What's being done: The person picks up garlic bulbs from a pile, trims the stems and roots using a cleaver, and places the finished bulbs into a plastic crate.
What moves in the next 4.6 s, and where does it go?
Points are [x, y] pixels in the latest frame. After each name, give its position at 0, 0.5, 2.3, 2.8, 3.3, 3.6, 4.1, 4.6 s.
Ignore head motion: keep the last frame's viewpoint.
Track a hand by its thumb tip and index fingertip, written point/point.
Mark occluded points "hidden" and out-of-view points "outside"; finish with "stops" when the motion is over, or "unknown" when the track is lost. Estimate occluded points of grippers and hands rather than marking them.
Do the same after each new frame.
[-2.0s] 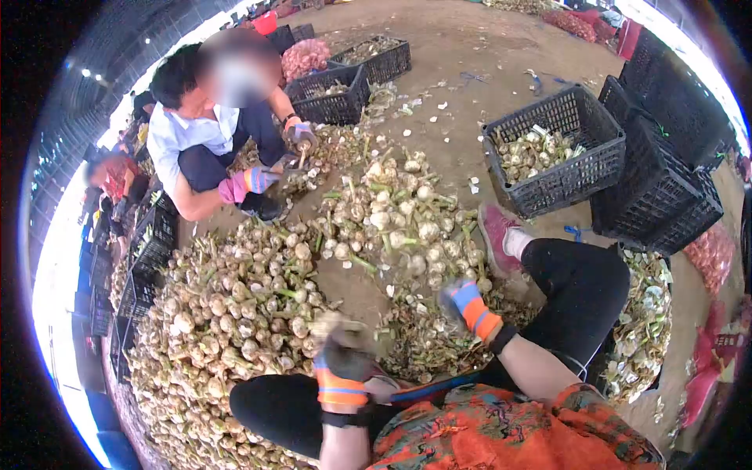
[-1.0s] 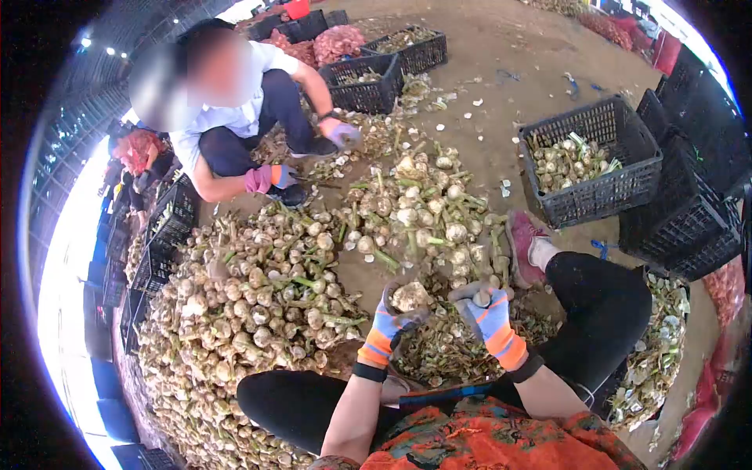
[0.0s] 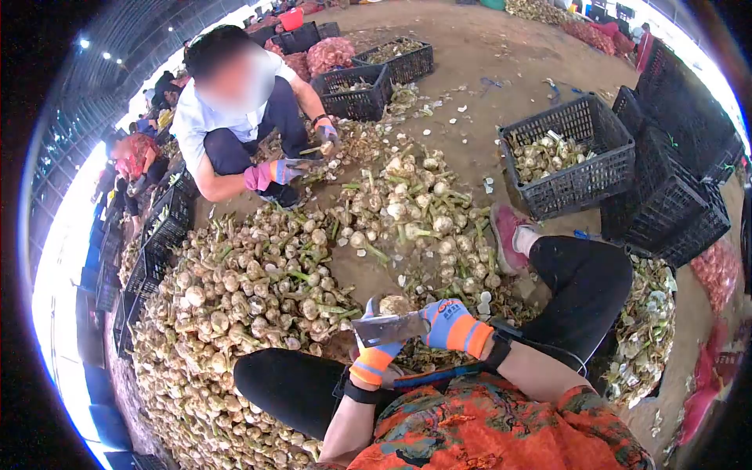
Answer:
steel cleaver: [391, 328] [385, 333] [418, 281] [434, 292] [542, 208] [509, 215] [390, 321] [395, 326]
garlic bulb: [394, 307] [389, 308] [359, 306] [334, 305] hidden hidden hidden hidden
garlic bulb: hidden hidden hidden hidden [433, 267] [437, 264] [396, 293] [401, 302]
left hand: [396, 311]/[393, 295] [408, 316]/[381, 294] [357, 307]/[352, 295] [322, 297]/[326, 304] [440, 283]/[440, 279] [440, 265]/[440, 260] [399, 292]/[392, 279] [406, 308]/[400, 291]
right hand: [426, 336]/[426, 320] [416, 339]/[419, 320] [412, 310]/[417, 302] [429, 289]/[429, 286] [499, 239]/[501, 252] [481, 247]/[476, 246] [429, 329]/[431, 313] [429, 334]/[430, 318]

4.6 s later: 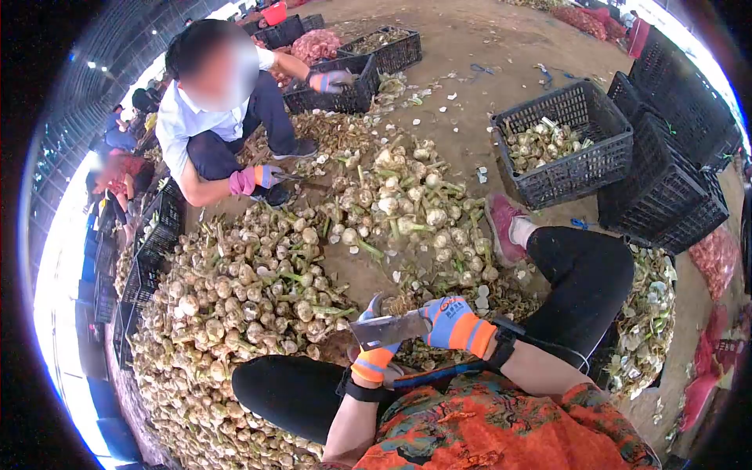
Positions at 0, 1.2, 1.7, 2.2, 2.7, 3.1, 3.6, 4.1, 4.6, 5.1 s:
steel cleaver: [391, 329] [491, 243] [447, 256] [440, 259] [387, 334] [399, 326] [423, 291] [400, 314] [466, 233] [474, 230]
garlic bulb: hidden hidden hidden [397, 305] [396, 310] [398, 309] [363, 302] [381, 301] hidden hidden
left hand: [402, 311]/[395, 294] [200, 332]/[208, 305] [403, 294]/[391, 281] [413, 311]/[397, 289] [377, 301]/[391, 296] [414, 319]/[398, 307] [376, 304]/[376, 301] [374, 300]/[388, 299] [199, 351]/[206, 325] [402, 302]/[406, 292]
right hand: [427, 337]/[427, 320] [493, 245]/[488, 249] [455, 276]/[463, 269] [435, 290]/[435, 282] [429, 339]/[429, 321] [431, 333]/[433, 315] [423, 313]/[419, 309] [412, 321]/[411, 310] [472, 261]/[481, 263] [455, 253]/[445, 256]

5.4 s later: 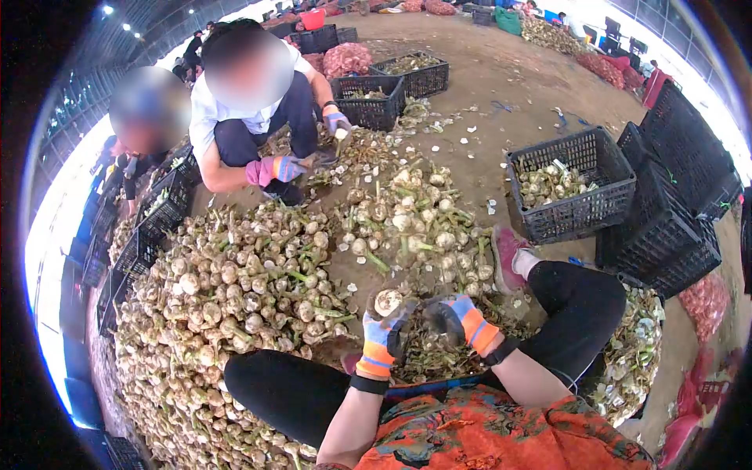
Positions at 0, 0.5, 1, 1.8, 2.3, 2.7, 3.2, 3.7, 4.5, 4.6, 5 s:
steel cleaver: [444, 308] [392, 330] [401, 333] [416, 304] [393, 332] [398, 331] [431, 297] [467, 263] [416, 288] [406, 311] [388, 337]
garlic bulb: [389, 302] [400, 309] [403, 312] [391, 305] [399, 309] [401, 312] [369, 303] hidden hidden hidden hidden
left hand: [380, 300]/[389, 291] [394, 304]/[395, 295] [405, 317]/[400, 309] [376, 296]/[389, 288] [388, 302]/[394, 294] [378, 301]/[397, 308] [379, 302]/[378, 301] [199, 336]/[208, 303] [402, 312]/[390, 293] [406, 315]/[393, 296] [378, 302]/[394, 302]
right hand: [430, 316]/[425, 313] [430, 339]/[435, 324] [434, 336]/[438, 322] [426, 320]/[427, 308] [428, 337]/[432, 320] [433, 336]/[435, 322] [421, 320]/[422, 317] [473, 282]/[481, 285] [434, 314]/[435, 299] [432, 324]/[435, 306] [426, 344]/[430, 327]

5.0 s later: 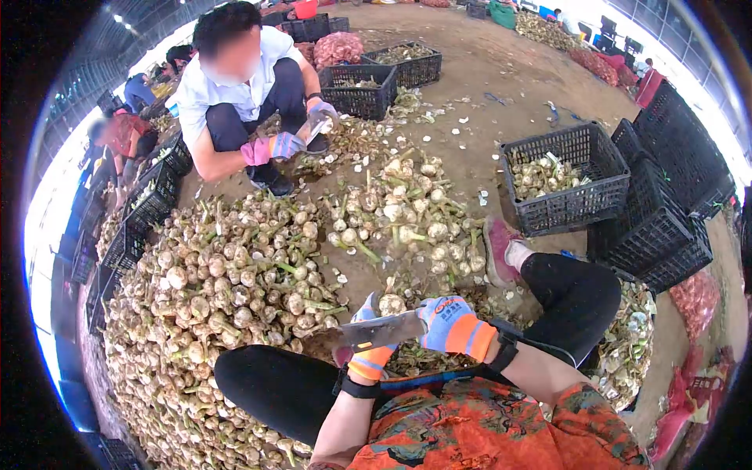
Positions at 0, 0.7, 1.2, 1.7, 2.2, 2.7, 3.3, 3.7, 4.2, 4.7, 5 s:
steel cleaver: [383, 330] [424, 270] [413, 291] [466, 245] [437, 248] [417, 265] [380, 328] [386, 325] [433, 251] [416, 288] [408, 298]
garlic bulb: [391, 305] [382, 305] [361, 297] hidden hidden hidden hidden hidden hidden hidden hidden
garlic bulb: hidden hidden hidden hidden [384, 285] [383, 294] [388, 299] [389, 301] [385, 301] [357, 290] [369, 294]
left hand: [372, 294]/[389, 294] [402, 310]/[381, 295] [359, 296]/[358, 296] [322, 283]/[316, 276] [387, 290]/[386, 274] [393, 301]/[377, 278] [382, 298]/[384, 287] [363, 290]/[387, 293] [399, 311]/[379, 287] [358, 280]/[362, 283] [368, 289]/[376, 281]
right hand: [422, 337]/[426, 320] [433, 303]/[438, 294] [423, 316]/[428, 305] [467, 261]/[472, 259] [429, 265]/[413, 262] [424, 298]/[428, 289] [421, 334]/[426, 314] [422, 333]/[427, 317] [446, 285]/[453, 276] [416, 316]/[414, 312] [413, 313]/[408, 303]

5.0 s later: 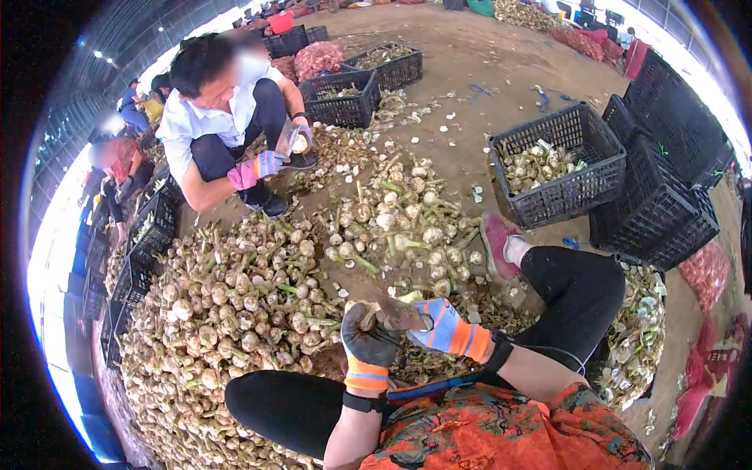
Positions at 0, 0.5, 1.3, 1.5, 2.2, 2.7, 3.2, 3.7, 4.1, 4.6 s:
steel cleaver: [399, 315] [436, 303] [407, 291] [406, 298] [425, 272] [405, 268] [415, 240] [406, 268] [397, 296] [371, 340]
garlic bulb: [360, 315] [305, 296] hidden hidden hidden hidden hidden hidden hidden hidden
left hand: [358, 310]/[366, 301] [280, 321]/[286, 316] [307, 267]/[310, 253] [374, 274]/[368, 260] [382, 315]/[369, 302] [369, 309]/[358, 300] [335, 322]/[320, 304] [386, 317]/[382, 296] [367, 309]/[359, 293] [357, 305]/[371, 296]
right hand: [406, 329]/[401, 319] [442, 288]/[436, 299] [391, 336]/[366, 337] [393, 333]/[369, 339] [435, 288]/[441, 283] [411, 290]/[421, 293] [429, 256]/[430, 257] [396, 300]/[387, 291] [419, 321]/[423, 300] [412, 347]/[414, 327]

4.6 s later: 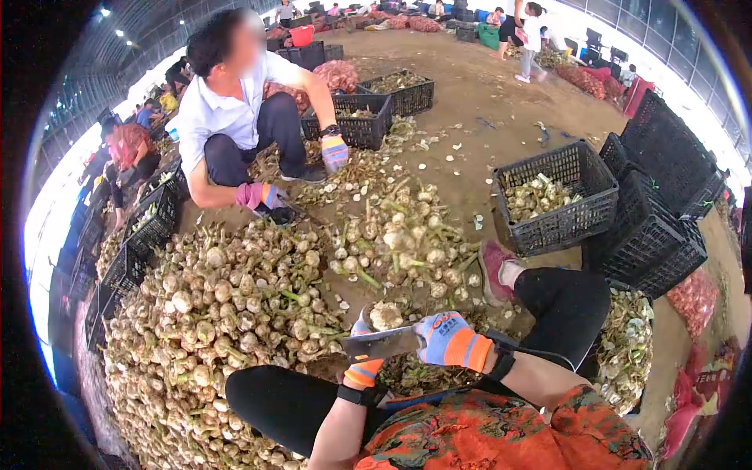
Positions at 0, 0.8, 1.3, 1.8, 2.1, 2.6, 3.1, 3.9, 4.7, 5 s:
steel cleaver: [382, 343] [383, 343] [415, 304] [382, 323] [394, 320] [429, 232] [427, 250] [386, 338] [381, 342] [381, 342]
garlic bulb: [385, 316] [384, 321] [350, 319] [356, 318] [351, 318] hidden hidden hidden hidden hidden
garlic bulb: hidden hidden hidden hidden hidden hidden [414, 288] [379, 311] [382, 318] [383, 320]
left hand: [370, 310]/[383, 303] [392, 328]/[380, 310] [344, 311]/[349, 311] [350, 311]/[363, 308] [344, 315]/[353, 328] [249, 302]/[253, 285] [404, 315]/[376, 279] [385, 318]/[376, 300] [401, 331]/[377, 309] [401, 332]/[382, 312]
right hand: [421, 351]/[422, 333] [417, 350]/[420, 335] [407, 334]/[404, 333] [390, 343]/[386, 332] [403, 336]/[401, 330] [428, 257]/[432, 253] [426, 276]/[418, 276] [421, 349]/[428, 332] [416, 349]/[420, 334] [416, 349]/[420, 334]

